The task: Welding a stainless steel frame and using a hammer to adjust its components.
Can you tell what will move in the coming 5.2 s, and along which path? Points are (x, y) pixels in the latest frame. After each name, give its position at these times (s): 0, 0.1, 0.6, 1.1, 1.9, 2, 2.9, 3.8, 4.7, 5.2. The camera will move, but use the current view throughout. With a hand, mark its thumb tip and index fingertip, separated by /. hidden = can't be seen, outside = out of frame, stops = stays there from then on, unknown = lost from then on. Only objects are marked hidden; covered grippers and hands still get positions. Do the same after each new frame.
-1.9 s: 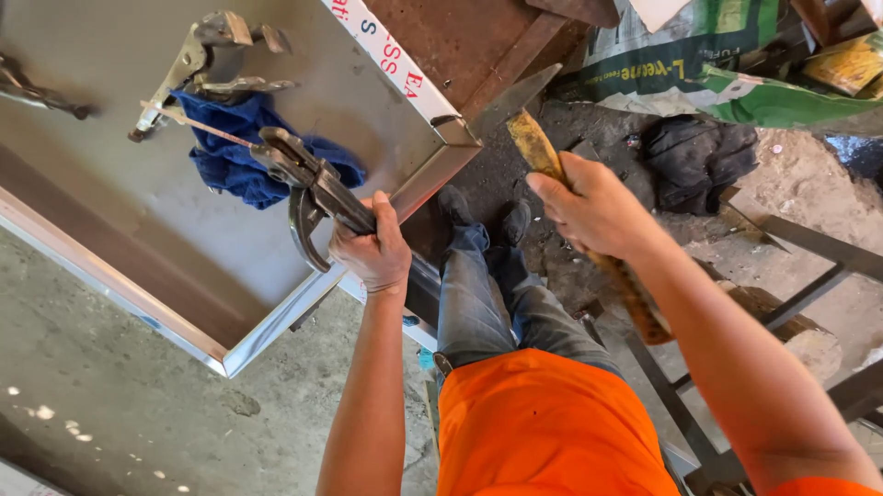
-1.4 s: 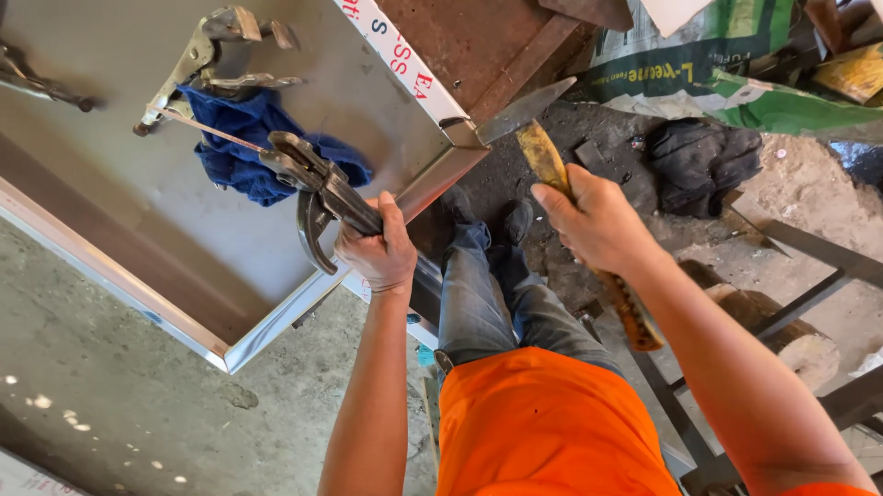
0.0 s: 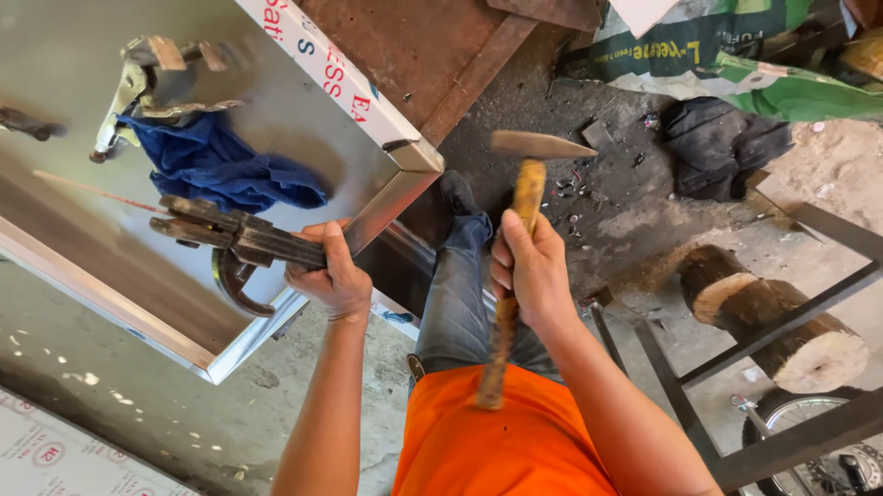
hammer with yellow handle: (515, 255) (492, 260) (483, 287) (461, 276) (530, 219) (544, 141) hidden (553, 192) (559, 187) (532, 185)
welding electrode holder with rod and cable: (246, 241) (246, 240) (230, 233) (229, 224) (256, 211) (268, 210) (293, 190) stops
left hand: (330, 224)/(337, 239) (330, 225)/(341, 231) (332, 219)/(339, 230) (335, 215)/(347, 218) (329, 217)/(334, 230) (331, 217)/(334, 230) (334, 213)/(325, 234) stops
right hand: (511, 214)/(512, 234) (484, 222)/(483, 243) (504, 237)/(494, 255) (471, 236)/(470, 254) (493, 208)/(512, 213) (505, 149)/(524, 127) unknown

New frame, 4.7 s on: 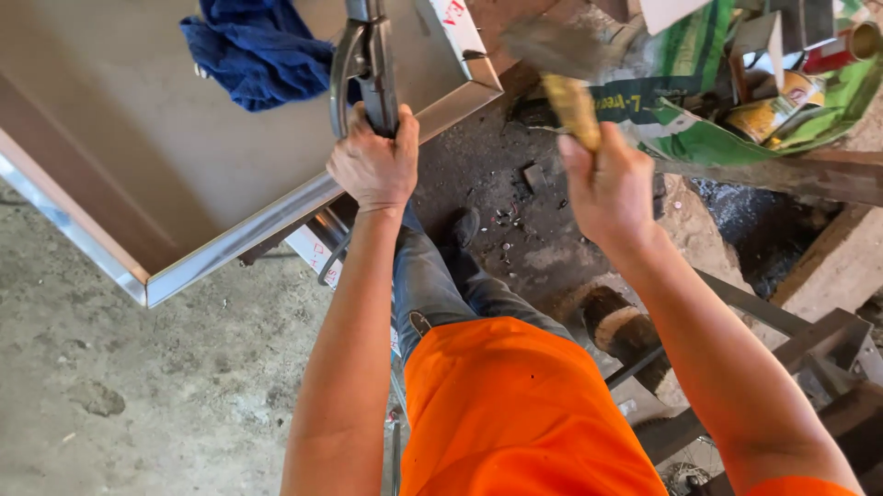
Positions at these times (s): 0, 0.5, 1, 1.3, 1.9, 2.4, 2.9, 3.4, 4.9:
hammer with yellow handle: (586, 131) (559, 131) (551, 131) outside (567, 20) stops
welding electrode holder with rod and cable: (370, 62) (372, 57) (374, 60) (373, 60) (549, 141) (640, 134) (536, 201) (533, 195) (514, 193)
left hand: (403, 101)/(382, 118) (407, 98)/(383, 114) (406, 102)/(382, 116) (411, 105)/(383, 119) (476, 181)/(464, 139) (442, 103)/(476, 46) (436, 124)/(396, 108) (453, 125)/outside (486, 179)/(461, 148)
right hand: (560, 141)/(583, 155) (544, 133)/(578, 145) (537, 127)/(573, 133) outside (504, 146)/(489, 142) (615, 158)/(606, 165) (528, 226)/(538, 224) (518, 218)/(528, 216) (510, 226)/(525, 219)

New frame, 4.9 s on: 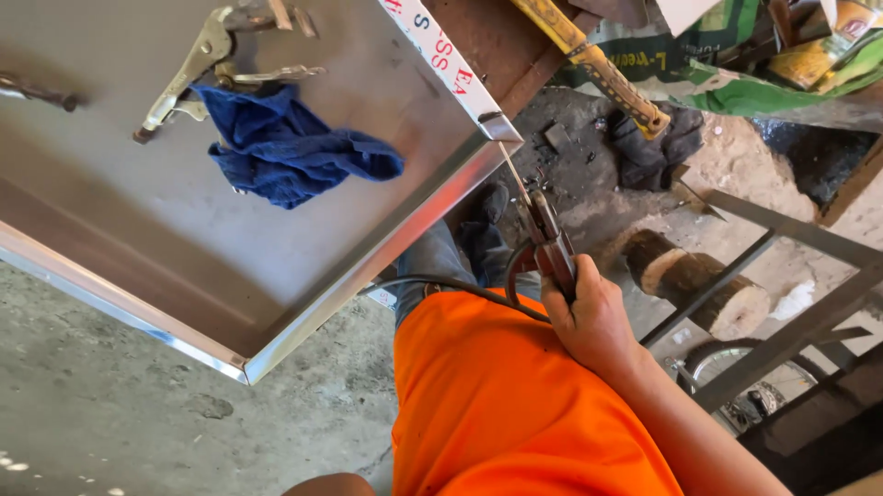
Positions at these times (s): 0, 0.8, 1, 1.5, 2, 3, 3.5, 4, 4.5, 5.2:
left hand: (529, 305)/(499, 265) (509, 275)/(503, 259) (508, 273)/(502, 257) (507, 272)/(501, 259) (507, 271)/(502, 257) (512, 272)/(506, 256) (511, 271)/(504, 258) (510, 268)/(503, 253) (513, 270)/(505, 255) (510, 261)/(505, 246)
right hand: (550, 282)/(564, 272) (542, 279)/(561, 270) (540, 276)/(561, 269) (540, 275)/(559, 268) (540, 274)/(558, 265) (545, 277)/(560, 266) (543, 274)/(560, 267) (543, 273)/(557, 264) (546, 276)/(560, 264) (542, 269)/(553, 258)

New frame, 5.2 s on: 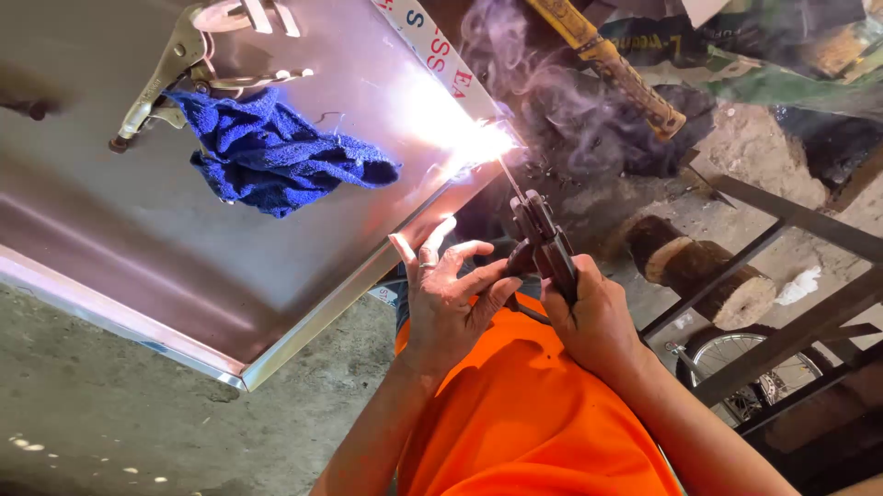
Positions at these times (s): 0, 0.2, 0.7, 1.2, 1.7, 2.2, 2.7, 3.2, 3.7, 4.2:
hammer with yellow handle: (590, 44) (590, 44) (590, 44) (590, 44) (590, 44) (590, 44) (590, 44) (590, 44) (603, 101) (624, 186)
welding electrode holder with rod and cable: (546, 248) (552, 251) (548, 249) (547, 249) (549, 249) (559, 212) (568, 271) (387, 341) (316, 214) (331, 201)
left hand: (516, 283)/(510, 266) (517, 288)/(509, 270) (516, 289)/(507, 273) (516, 282)/(509, 267) (517, 287)/(509, 269) (488, 399)/(473, 350) unknown
right hand: (549, 285)/(561, 274) (552, 289)/(567, 278) (550, 285)/(563, 274) (551, 285)/(560, 272) (552, 285)/(563, 273) (537, 262)/(547, 260) (550, 309)/(554, 305) (507, 315)/(521, 277) (596, 151)/(615, 154) (616, 221)/(636, 224)

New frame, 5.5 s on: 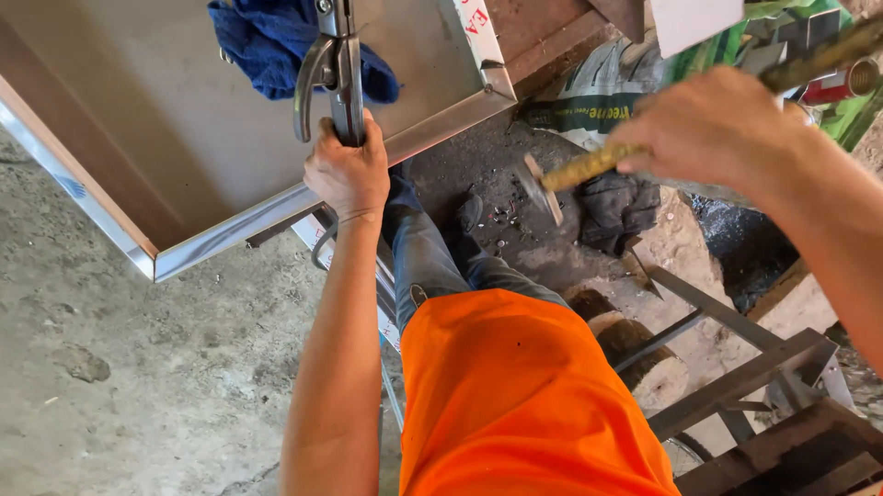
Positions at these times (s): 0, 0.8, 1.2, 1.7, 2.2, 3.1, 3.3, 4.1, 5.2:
hammer with yellow handle: (676, 131) (607, 146) (582, 141) (605, 153) (583, 136) (601, 154) (601, 164) outside outside
welding electrode holder with rod and cable: (339, 66) (341, 68) (337, 63) (342, 67) (342, 60) (341, 60) (342, 64) (330, 67) (548, 212)
left hand: (365, 108)/(350, 135) (364, 108)/(348, 134) (363, 106)/(348, 129) (366, 109)/(348, 131) (363, 103)/(348, 127) (366, 106)/(349, 131) (366, 107)/(349, 131) (373, 110)/(353, 129) (495, 187)/(480, 164)
right hand: (630, 166)/(620, 144) (599, 149)/(617, 170) (586, 145)/(602, 159) (594, 150)/(609, 167) (575, 135)/(595, 155) (598, 155)/(604, 177) (592, 160)/(598, 180) (564, 64)/(579, 35) (512, 217)/(523, 211)

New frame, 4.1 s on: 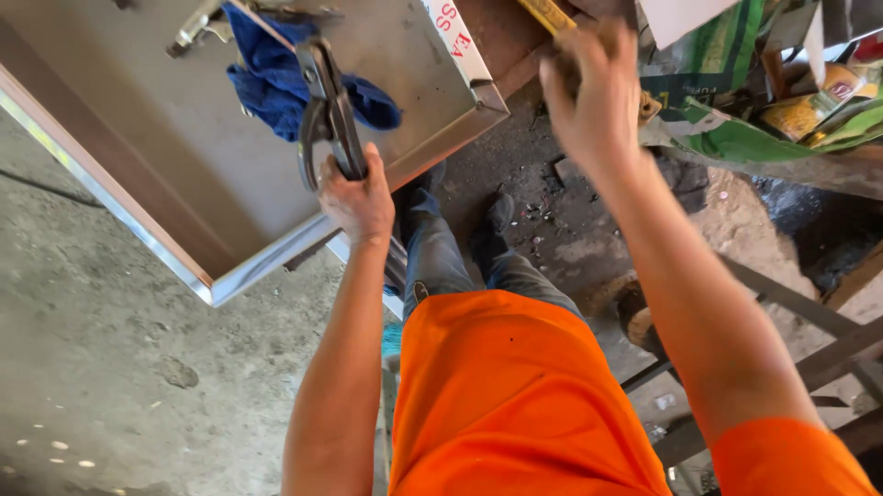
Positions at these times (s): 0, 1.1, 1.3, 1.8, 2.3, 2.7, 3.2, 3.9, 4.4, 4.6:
hammer with yellow handle: (568, 30) outside stops
welding electrode holder with rod and cable: (331, 113) (546, 221) (534, 208) (515, 214) (494, 211) stops
left hand: (373, 144)/(358, 163) (464, 216)/(450, 196) (463, 240)/(451, 220) (463, 241)/(452, 216) (457, 212)/(456, 205) (458, 206)/(462, 208) stops
right hand: (542, 80)/(552, 52) (511, 228)/(520, 222) (502, 226)/(512, 224) (488, 232)/(503, 229) (474, 234)/(493, 233) stops

